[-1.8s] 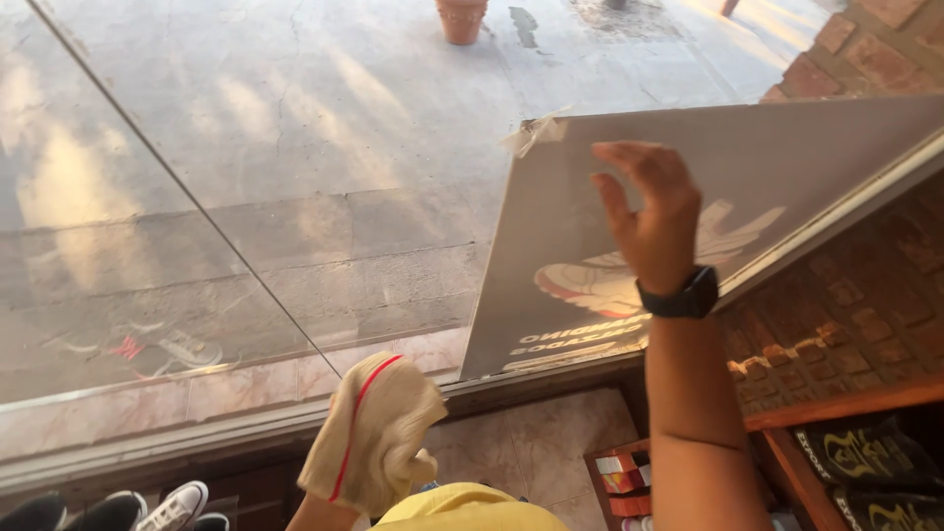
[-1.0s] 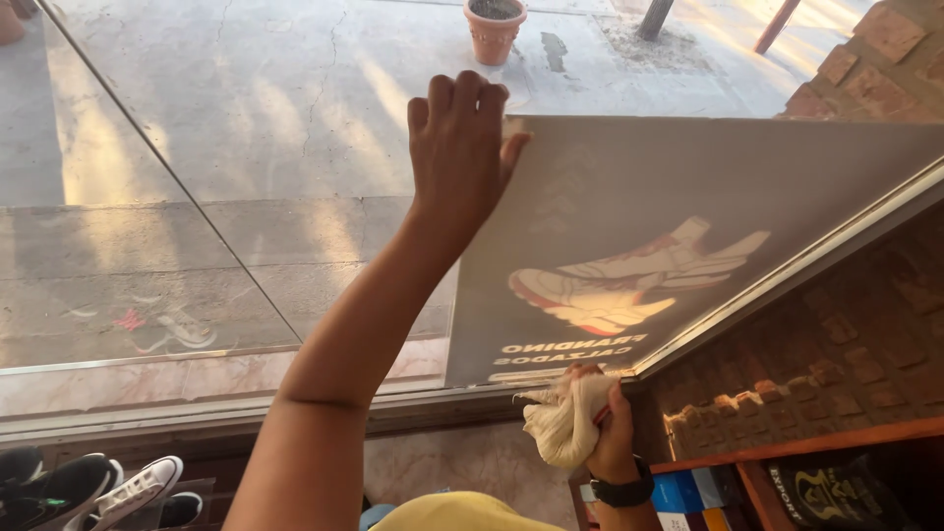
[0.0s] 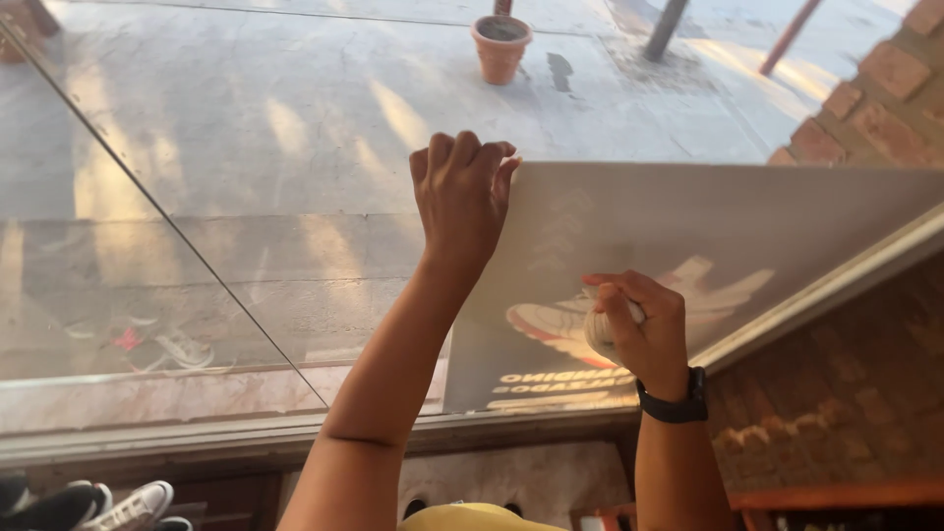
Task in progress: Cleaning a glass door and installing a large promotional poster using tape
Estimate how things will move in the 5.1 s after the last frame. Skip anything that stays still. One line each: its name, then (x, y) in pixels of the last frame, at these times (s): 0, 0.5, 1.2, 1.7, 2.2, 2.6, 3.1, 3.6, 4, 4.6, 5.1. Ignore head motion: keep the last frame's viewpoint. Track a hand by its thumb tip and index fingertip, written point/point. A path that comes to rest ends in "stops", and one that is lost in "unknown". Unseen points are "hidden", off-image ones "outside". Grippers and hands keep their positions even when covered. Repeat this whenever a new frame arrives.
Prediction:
beige cloth with red stripe: (606, 324) (619, 220) (672, 214) (673, 214) (695, 217) (713, 219) (714, 220) (707, 240) (674, 246) (769, 199) (762, 234)
large sneaker poster: (634, 273) (640, 278) (642, 283) (655, 286) (663, 284) (645, 284) (648, 289) (642, 288) stops
left hand: (512, 164)/(506, 159) (522, 162)/(516, 171) (531, 181)/(527, 191) (544, 180)/(528, 159) (547, 175)/(538, 189) (555, 175)/(543, 184) (545, 165)/(528, 170) (554, 200)/(572, 159) (582, 175)/(579, 180) (585, 167)/(590, 182) (596, 179)/(592, 170)
right hand: (602, 286)/(587, 292) (589, 193)/(584, 180) (551, 169)/(561, 165) (557, 170)/(567, 179) (574, 186)/(575, 177) (595, 168)/(603, 159) (598, 170)/(607, 171) (597, 175)/(604, 175) (654, 183)/(647, 159) (643, 154)/(653, 163) (645, 173)/(654, 177)

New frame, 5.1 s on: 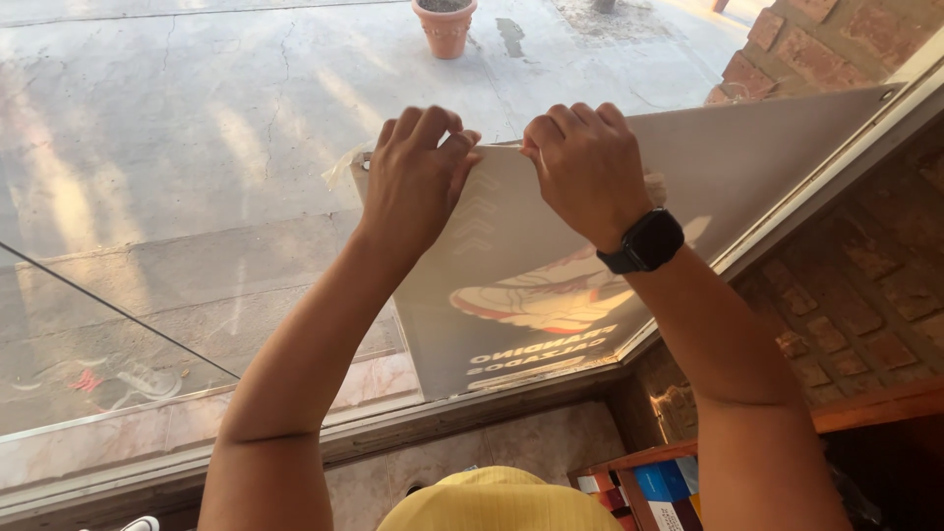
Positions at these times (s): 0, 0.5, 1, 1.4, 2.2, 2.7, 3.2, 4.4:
beige cloth with red stripe: (653, 189) (677, 175) (700, 162) (710, 167) (687, 171) (673, 174) (753, 143) hidden
large sneaker poster: (575, 251) (582, 246) (593, 245) (602, 246) (606, 240) (600, 235) stops
left hand: (476, 155)/(469, 145) (515, 148)/(507, 139) (518, 134)/(520, 151) (527, 135)/(512, 159) (556, 148)/(551, 122) (556, 139)/(556, 136) (561, 126)/(548, 152) (590, 137)/(592, 117)
right hand: (530, 140)/(539, 144) (538, 145)/(535, 147) (570, 128)/(576, 116) (583, 121)/(593, 132) (573, 132)/(579, 130) (668, 106)/(652, 89) (623, 104)/(633, 114) (621, 124)/(630, 122)

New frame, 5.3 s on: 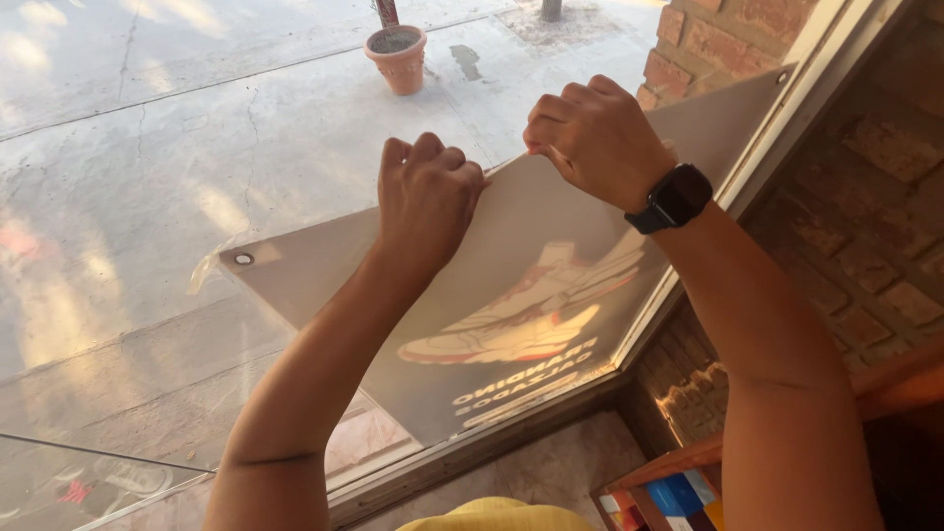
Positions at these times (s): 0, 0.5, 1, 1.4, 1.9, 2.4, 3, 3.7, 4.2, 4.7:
beige cloth with red stripe: (670, 152) (683, 168) (653, 188) (628, 204) (699, 151) (716, 164) (685, 147) (650, 128) hidden hidden
left hand: (476, 169)/(458, 196) (477, 176)/(459, 197) (497, 193)/(484, 149) (505, 163)/(499, 170) (510, 162)/(502, 171) (507, 166)/(501, 170) (530, 173)/(510, 148) (546, 147)/(534, 157) (543, 147)/(531, 162) (549, 153)/(537, 158)
right hand: (537, 131)/(539, 143) (554, 135)/(552, 152) (538, 150)/(547, 156) (593, 129)/(571, 121) (574, 119)/(569, 131) (587, 129)/(581, 144) (580, 134)/(578, 149) (650, 103)/(616, 96) (635, 104)/(622, 130) (650, 119)/(628, 135)

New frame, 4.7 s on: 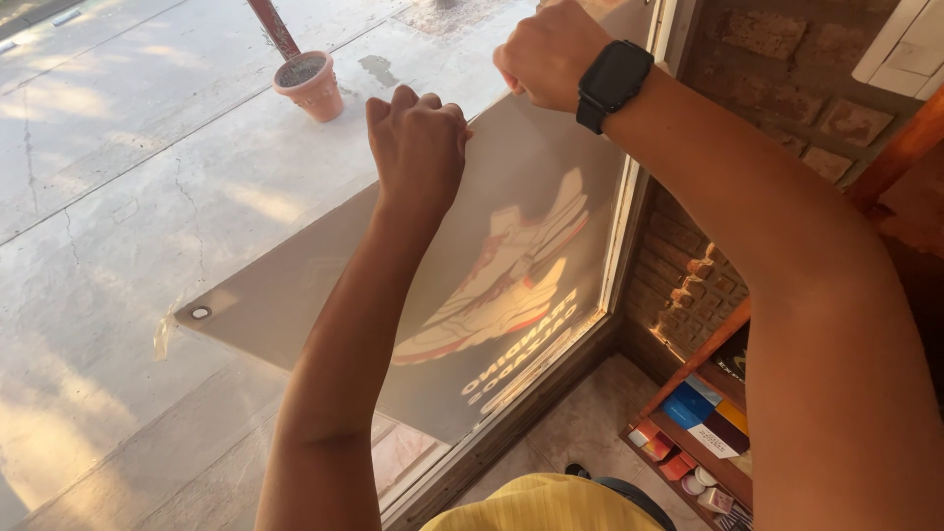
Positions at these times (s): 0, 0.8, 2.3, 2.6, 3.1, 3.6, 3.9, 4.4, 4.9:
beige cloth with red stripe: hidden (588, 135) hidden hidden (586, 68) (607, 108) (621, 90) (607, 95) (590, 108)
large sneaker poster: (479, 263) (475, 251) (471, 252) (470, 252) (471, 236) stops
left hand: (460, 129)/(451, 136) (479, 99)/(471, 119) (477, 99)/(470, 119) (472, 102)/(467, 121) (529, 101)/(524, 55) (514, 73)/(522, 75) (495, 90)/(515, 100) (517, 78)/(517, 100) (522, 80)/(518, 96)
right hand: (541, 70)/(526, 91) (539, 65)/(515, 51) (574, 26)/(560, 49) (573, 41)/(563, 52) (556, 49)/(561, 54) outside/(592, 28) outside/(581, 32) (577, 11)/(588, 34) (590, 22)/(596, 47)

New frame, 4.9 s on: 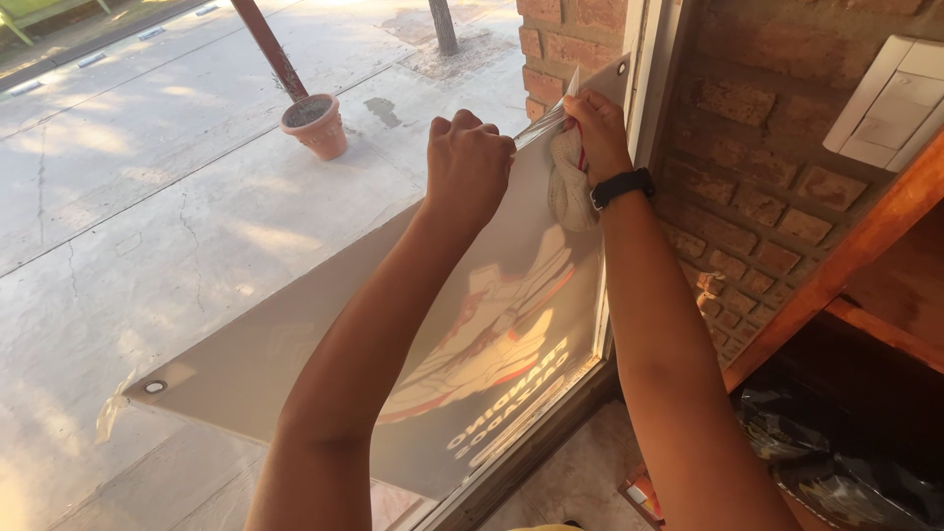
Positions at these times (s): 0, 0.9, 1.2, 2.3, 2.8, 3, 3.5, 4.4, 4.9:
beige cloth with red stripe: (569, 180) (582, 181) (603, 143) (579, 171) (581, 173) (590, 169) (624, 138) (592, 152) (585, 153)
large sneaker poster: (450, 310) (457, 302) (461, 295) (462, 300) (463, 298) (465, 299) (461, 294) stops
left hand: (498, 154)/(494, 169) (518, 136)/(524, 138) (504, 140)/(521, 156) (524, 140)/(526, 146) (530, 128)/(546, 135) (531, 128)/(543, 136) (523, 133)/(541, 144) stops
right hand: (567, 98)/(573, 122) (580, 83)/(558, 130) (572, 45)/(580, 105) (590, 88)/(594, 115) (588, 84)/(587, 117) (636, 73)/(589, 114) (594, 45)/(616, 81) (615, 67)/(629, 94) (622, 69)/(621, 97)

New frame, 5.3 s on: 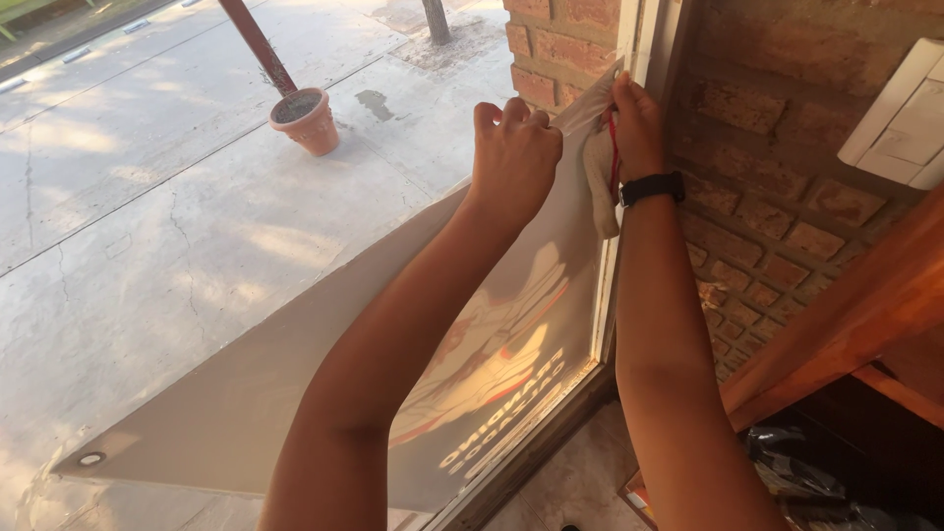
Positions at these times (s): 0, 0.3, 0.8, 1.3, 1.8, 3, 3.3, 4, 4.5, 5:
beige cloth with red stripe: (600, 177) (602, 184) (636, 129) (720, 118) (637, 143) (655, 137) (659, 120) (655, 119) (672, 74) (666, 66)
large sneaker poster: (445, 327) (450, 326) (448, 323) (435, 326) (431, 330) (429, 326) (429, 325) (430, 324) (422, 323) (421, 325)
left hand: (514, 155)/(536, 167) (526, 146)/(537, 158) (519, 155)/(534, 165) (518, 156)/(535, 168) (529, 155)/(540, 166) (529, 150)/(539, 169) stops
right hand: (621, 71)/(618, 110) (623, 74)/(616, 122) (630, 52)/(630, 52) (615, 62)/(634, 42) (604, 64)/(622, 73) (622, 59)/(624, 59) (596, 52)/(627, 18) (616, 51)/(640, 54) (591, 65)/(639, 35) (604, 46)/(624, 21)

